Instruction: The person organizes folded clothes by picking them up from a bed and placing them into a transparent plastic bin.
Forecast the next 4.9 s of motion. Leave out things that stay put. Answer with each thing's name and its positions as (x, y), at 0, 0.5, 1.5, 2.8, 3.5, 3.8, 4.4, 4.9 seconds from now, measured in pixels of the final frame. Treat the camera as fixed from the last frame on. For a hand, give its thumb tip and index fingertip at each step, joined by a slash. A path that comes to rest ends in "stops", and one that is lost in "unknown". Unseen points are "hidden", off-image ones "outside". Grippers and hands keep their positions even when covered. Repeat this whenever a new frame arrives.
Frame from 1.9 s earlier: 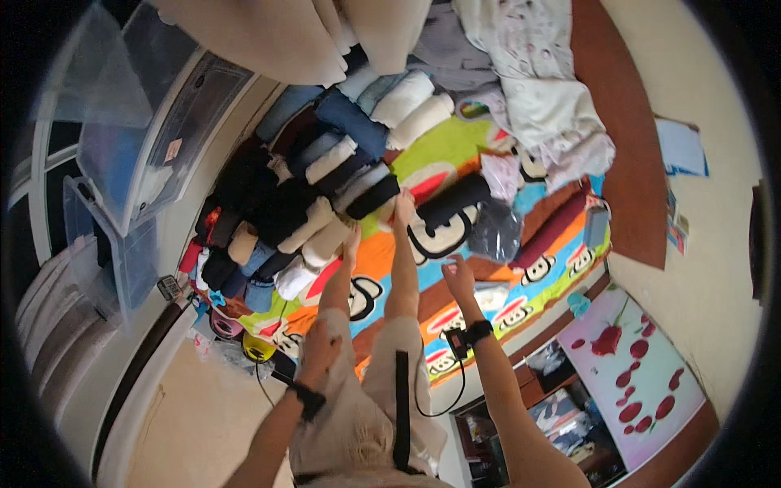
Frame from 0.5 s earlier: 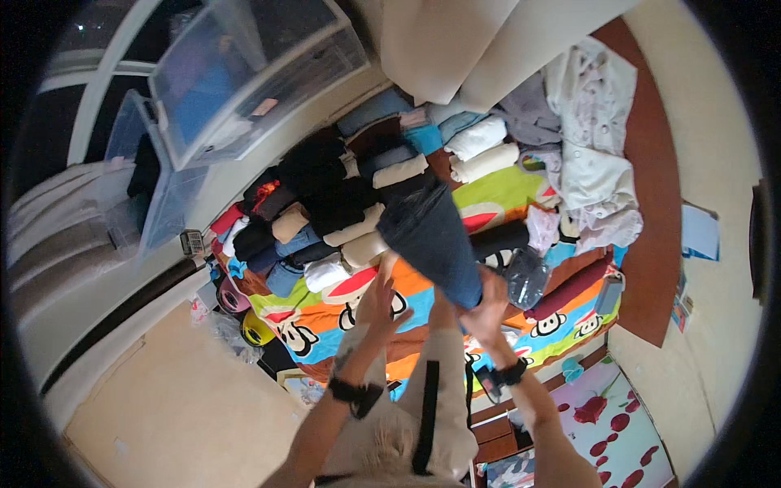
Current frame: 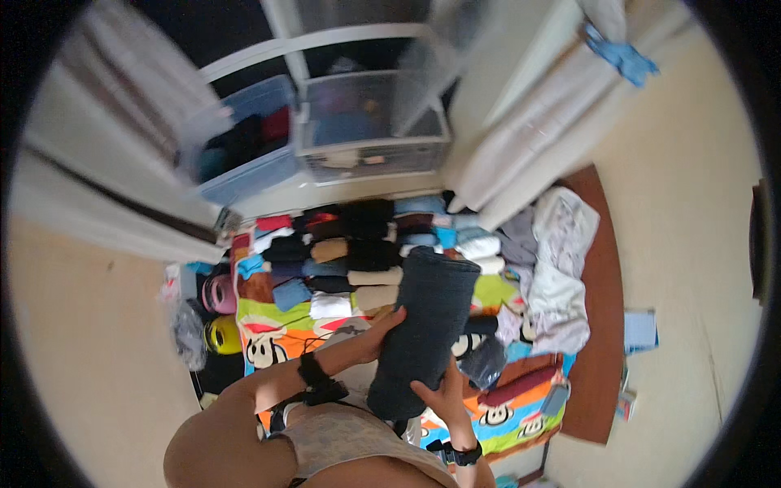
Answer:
rolled dark blue jeans: (422, 332) (329, 374) (151, 265) (239, 163) (240, 165) (230, 164) (230, 165) (233, 176)
left hand: (403, 307)/(417, 308) (295, 331)/(348, 335) (150, 257)/(177, 254) (247, 178)/(254, 184) (233, 179)/(233, 177) (223, 177)/(219, 164) (224, 179)/(212, 166) (247, 166)/(252, 161)
right hand: (409, 384)/(434, 346) (363, 408)/(378, 367) (167, 303)/(188, 251) (246, 155)/(262, 140) (242, 173)/(262, 153) (229, 175)/(247, 157) (228, 189)/(248, 172) (228, 198)/(252, 181)

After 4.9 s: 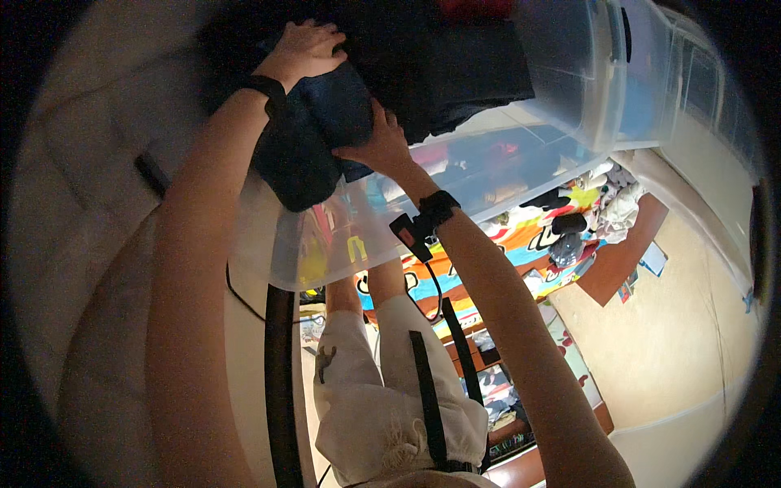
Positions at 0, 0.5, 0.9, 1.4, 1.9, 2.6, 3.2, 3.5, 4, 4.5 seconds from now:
rolled dark blue jeans: (340, 107) (335, 121) (336, 112) (358, 107) stops
left hand: (342, 54)/(343, 36) (340, 69)/(333, 48) (336, 61)/(335, 46) (374, 184)/(369, 158) (386, 345)/(376, 337) (506, 338)/(497, 331) (553, 303)/(550, 294) (593, 308)/(593, 300) (571, 318)/(577, 305) (562, 240)/(565, 228)
right hand: (332, 158)/(374, 96) (321, 170)/(366, 112) (321, 156)/(356, 112) (489, 266)/(495, 253) (431, 369)/(427, 366) (487, 371)/(484, 366) (540, 353)/(536, 346) (539, 355)/(534, 349) (585, 307)/(581, 304) (570, 245)/(566, 241)

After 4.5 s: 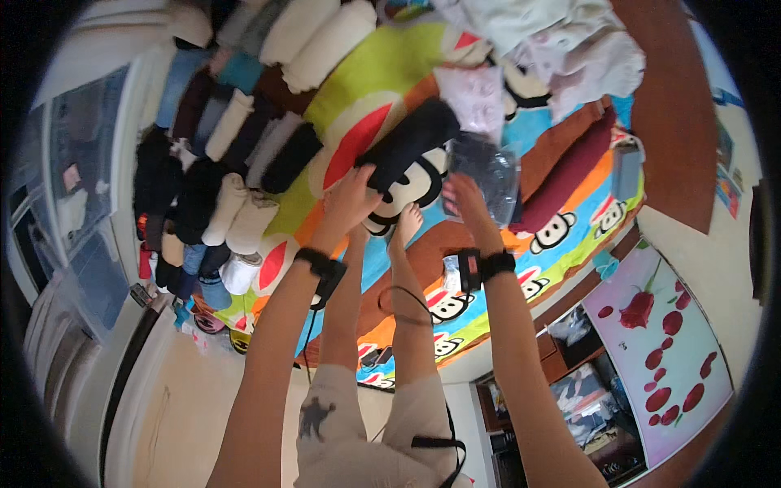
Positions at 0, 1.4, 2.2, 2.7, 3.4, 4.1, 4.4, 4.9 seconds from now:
rolled black garment: (408, 144) (271, 473) (147, 433) (110, 404) (76, 340) (99, 272) (105, 271) (107, 274)
left hand: (373, 199)/(366, 171) outside/(252, 482) (177, 464)/(179, 445) (133, 437)/(137, 426) (99, 364)/(98, 349) (84, 268)/(80, 264) (89, 254)/(88, 244) (90, 253)/(91, 243)
right hand: (450, 181)/(449, 174) (260, 482)/(268, 437) (129, 446)/(123, 421) (93, 406)/(99, 384) (62, 346)/(66, 323) (90, 270)/(100, 243) (90, 274)/(100, 247) (119, 300)/(104, 265)

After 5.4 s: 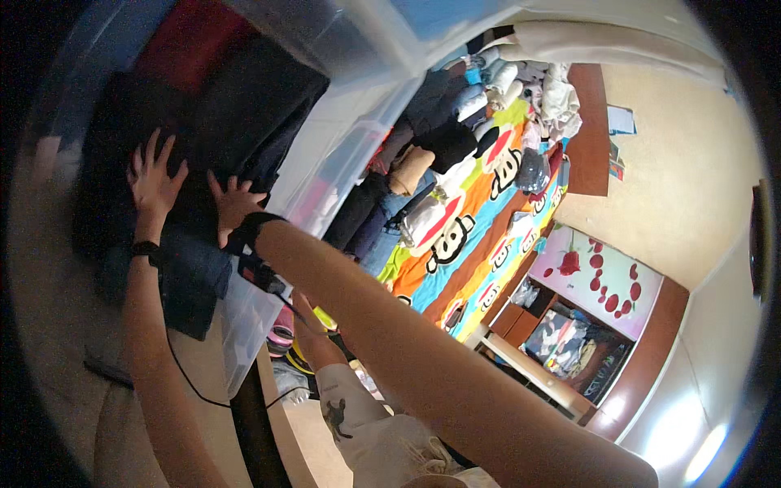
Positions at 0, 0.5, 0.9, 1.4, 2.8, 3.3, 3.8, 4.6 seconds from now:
navy fleece garment: (511, 50) (511, 50) (511, 50) (511, 50) (511, 50) (511, 50) (485, 49) (483, 52)
cream curtain with blue tie: (604, 45) (604, 45) (604, 45) (604, 45) (551, 19) (602, 25) outside outside
left hand: (181, 169)/(171, 140) (253, 244)/(239, 200) (410, 377)/(406, 363) (502, 341)/(497, 328) (561, 155)/(555, 154) (547, 167)/(540, 167) (541, 144)/(534, 142) (544, 135)/(537, 132)
right hand: (223, 244)/(214, 169) (412, 262)/(434, 220) (465, 383)/(468, 376) (510, 352)/(504, 349) (561, 32)/(559, 18) (549, 27)/(544, 20) (460, 46)/(455, 23) (468, 40)/(449, 17)

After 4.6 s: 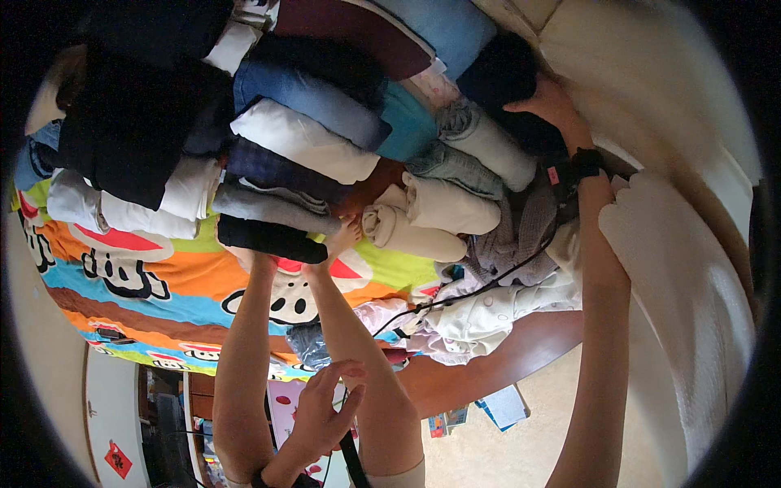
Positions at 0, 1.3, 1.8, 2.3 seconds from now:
left hand: (360, 390)/(358, 370) (394, 453)/(342, 408) outside unknown
right hand: (506, 107)/(531, 58) (521, 360)/(578, 285) unknown

